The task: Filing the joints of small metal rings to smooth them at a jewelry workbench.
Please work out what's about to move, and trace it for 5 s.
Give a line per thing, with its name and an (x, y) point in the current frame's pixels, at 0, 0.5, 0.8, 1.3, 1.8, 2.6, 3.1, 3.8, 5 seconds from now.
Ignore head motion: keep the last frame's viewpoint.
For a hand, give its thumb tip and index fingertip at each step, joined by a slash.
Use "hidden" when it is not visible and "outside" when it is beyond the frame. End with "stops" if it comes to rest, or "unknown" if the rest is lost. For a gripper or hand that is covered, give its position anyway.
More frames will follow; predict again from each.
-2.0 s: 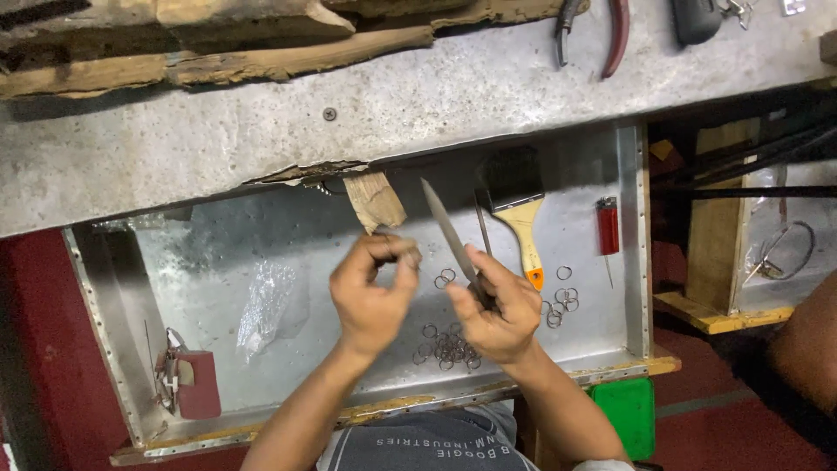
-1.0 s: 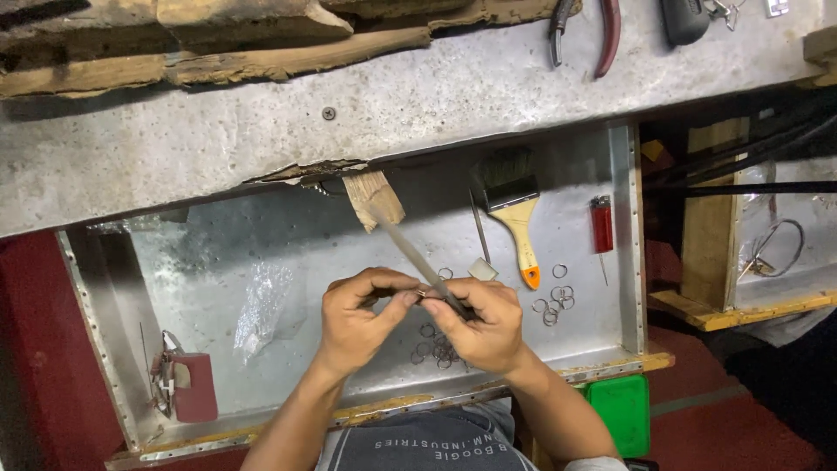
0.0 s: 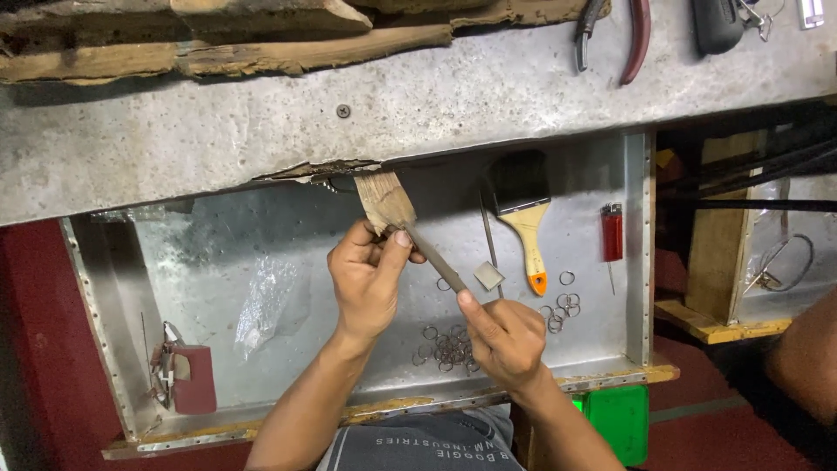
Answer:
metal hand file: (434, 259) (434, 255) (408, 224) (420, 238) (432, 243) (422, 241) (420, 237) (453, 280) (455, 317)
small metal ring: (398, 230) (399, 231) (397, 232) (397, 232) (401, 233) (398, 235) (398, 233) (442, 323) (441, 332)
left hand: (405, 233)/(405, 237) (406, 234)/(406, 239) (406, 233)/(405, 239) (407, 232)/(406, 239) (407, 233)/(406, 240) (406, 234)/(406, 240) (405, 234)/(406, 237) (439, 334)/(430, 323) (435, 322)/(425, 321)
right hand: (477, 305)/(460, 293) (479, 297)/(455, 285) (462, 267)/(433, 256) (471, 281)/(441, 269) (477, 290)/(454, 278) (474, 287)/(444, 275) (469, 278)/(441, 265) (451, 322)/(454, 308) (463, 345)/(461, 321)

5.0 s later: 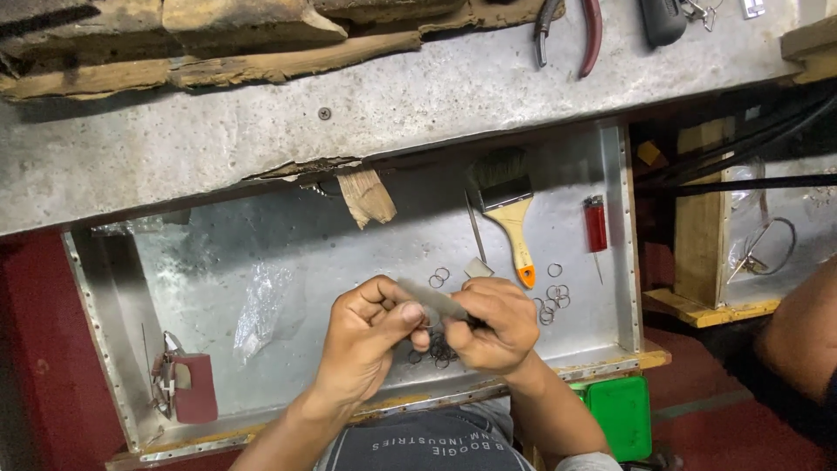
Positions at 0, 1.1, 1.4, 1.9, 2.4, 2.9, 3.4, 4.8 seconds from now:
metal hand file: (438, 301) (458, 295) (438, 301) (449, 268) (451, 278) (445, 258) (433, 235) (403, 260)
small metal ring: (426, 318) (433, 316) (426, 308) (428, 306) (427, 309) (421, 295) (391, 229) (374, 241)
left hand: (422, 310)/(412, 310) (420, 318)/(418, 305) (417, 308)/(422, 313) (417, 309)/(417, 302) (425, 305)/(414, 301) (419, 292)/(415, 294) (399, 231)/(393, 227) (375, 240)/(370, 239)
right hand: (446, 326)/(445, 306) (452, 319)/(450, 304) (444, 329)/(441, 308) (441, 316)/(439, 304) (436, 319)/(439, 308) (422, 314)/(434, 292) (456, 285)/(453, 262) (446, 300)/(423, 284)

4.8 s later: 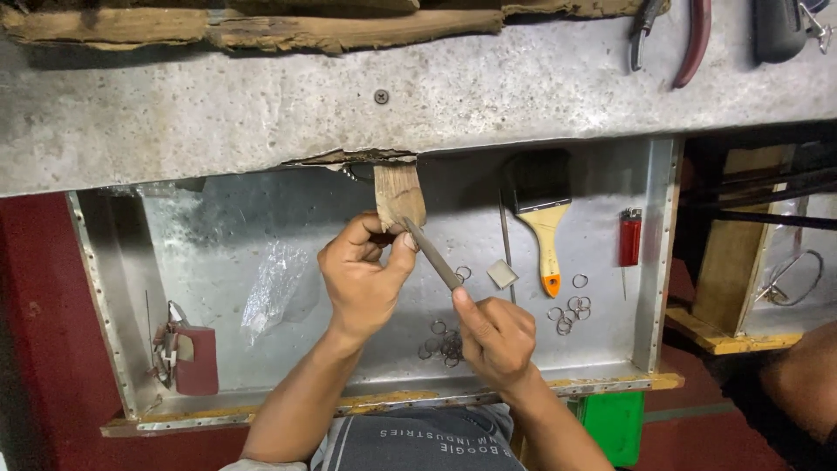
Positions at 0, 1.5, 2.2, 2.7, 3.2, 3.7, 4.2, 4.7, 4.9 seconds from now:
metal hand file: (434, 258) (439, 256) (421, 223) (424, 225) (434, 240) (426, 223) (439, 240) (456, 234) (477, 246)
small metal ring: (407, 235) (412, 237) (415, 239) (416, 238) (418, 239) (419, 238) (420, 239) (424, 250) (366, 236)
left hand: (408, 234)/(402, 233) (408, 233)/(403, 234) (414, 235)/(407, 236) (413, 234)/(408, 236) (416, 236)/(410, 237) (418, 233)/(410, 236) (419, 234)/(412, 236) (422, 246)/(420, 236) (360, 243)/(365, 236)
right hand: (474, 304)/(455, 287) (485, 298)/(458, 285) (473, 271)/(441, 256) (474, 273)/(444, 260) (478, 284)/(452, 271) (479, 273)/(450, 259) (484, 287)/(460, 272) (494, 286)/(475, 267) (495, 298)/(491, 279)

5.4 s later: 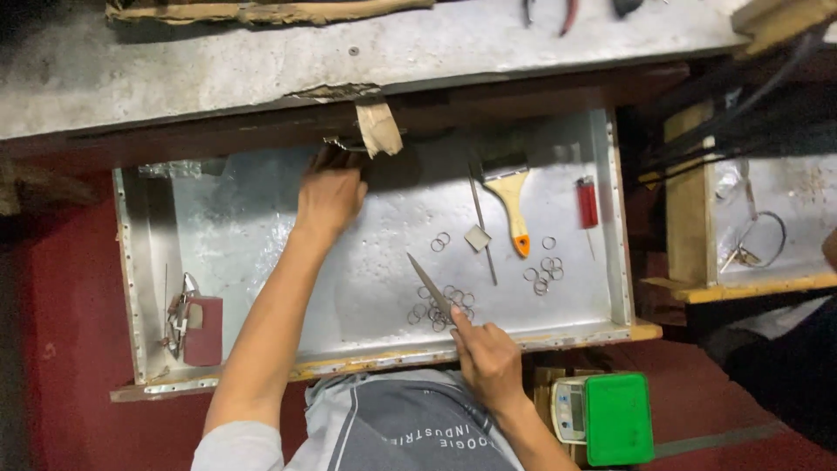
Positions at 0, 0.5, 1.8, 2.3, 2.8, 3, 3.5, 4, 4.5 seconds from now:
metal hand file: (433, 289) (469, 268) (414, 246) (413, 214) (407, 204) (407, 209) (386, 168) stops
small metal ring: hidden (363, 232) (403, 268) (384, 211) (371, 185) stops
left hand: (356, 183)/(358, 159) (360, 237)/(364, 224) (392, 265)/(400, 263) (383, 209)/(385, 205) (377, 187)/(379, 187) (376, 186)/(379, 187) (379, 181)/(383, 186) stops
right hand: (456, 332)/(456, 313) (484, 315)/(486, 289) (405, 270)/(407, 264) (417, 239)/(416, 224) (429, 245)/(428, 222) (437, 247)/(428, 227) (429, 206)/(403, 191) (431, 203)/(411, 190) (431, 208)/(414, 191)

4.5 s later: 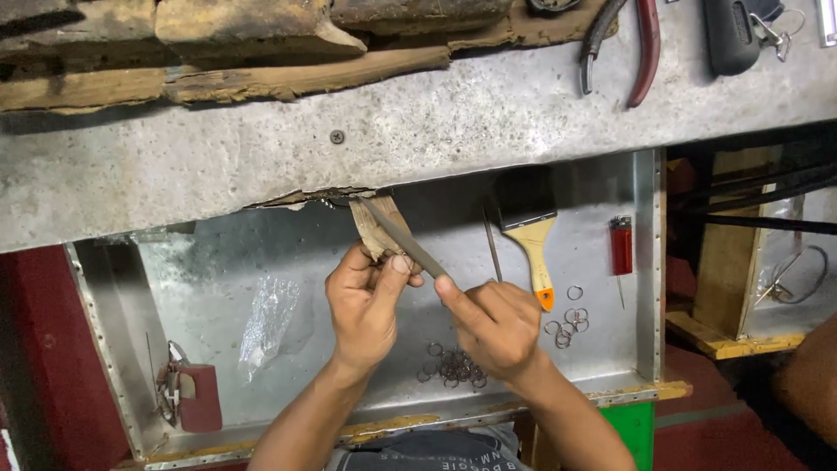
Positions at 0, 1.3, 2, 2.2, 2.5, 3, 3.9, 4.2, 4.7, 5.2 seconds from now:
metal hand file: (405, 243) (428, 276) (404, 246) (439, 259) (532, 268) (488, 279) (476, 288) (459, 313) (443, 314) (446, 273)
small metal ring: (394, 255) (394, 257) (392, 254) (362, 277) (357, 279) (349, 283) (349, 283) (349, 283) (349, 283) hidden
small metal ring: (450, 300) (450, 300) (450, 300) (450, 300) (450, 300) (450, 300) (448, 308) (450, 336) (435, 326) (401, 257)
left hand: (403, 259)/(408, 254) (401, 260)/(405, 259) (400, 256)/(403, 251) (360, 269)/(351, 260) (349, 278)/(354, 273) (444, 302)/(447, 301) (447, 309)/(455, 308) (449, 333)/(450, 326) (433, 321)/(429, 311) (402, 256)/(391, 262)
right hand: (462, 284)/(446, 280) (479, 318)/(451, 306) (468, 294)/(435, 283) (487, 309)/(471, 295) (537, 309)/(550, 289) (502, 321)/(508, 302) (475, 329)/(485, 321) (458, 339)/(464, 340) (448, 350)/(448, 340) (469, 320)/(471, 308)

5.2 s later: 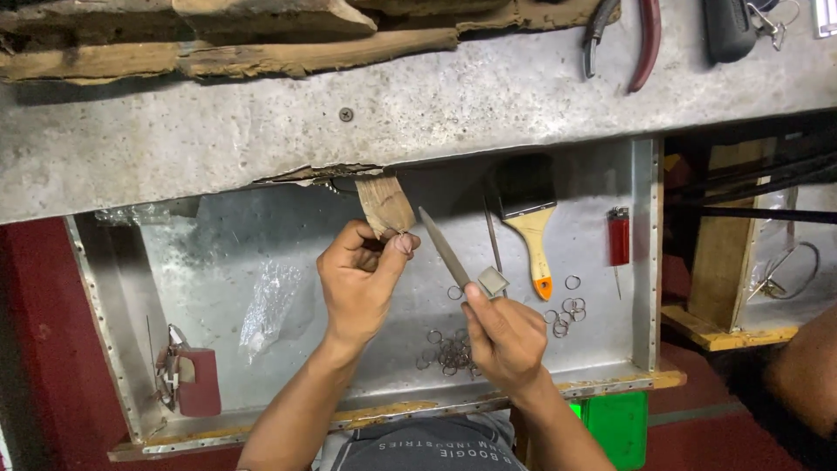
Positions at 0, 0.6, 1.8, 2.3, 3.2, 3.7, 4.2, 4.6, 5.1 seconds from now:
metal hand file: (449, 258) (432, 260) (440, 246) (420, 248) (427, 254) (433, 258) (431, 255) (425, 239) (428, 241)
right hand: (470, 304)/(473, 291) (470, 300)/(462, 293) (468, 291)/(462, 267) (458, 297)/(458, 284) (473, 299)/(459, 292) (473, 299)/(463, 293) (475, 305)/(455, 291) (470, 287)/(448, 273) (475, 292)/(452, 277)

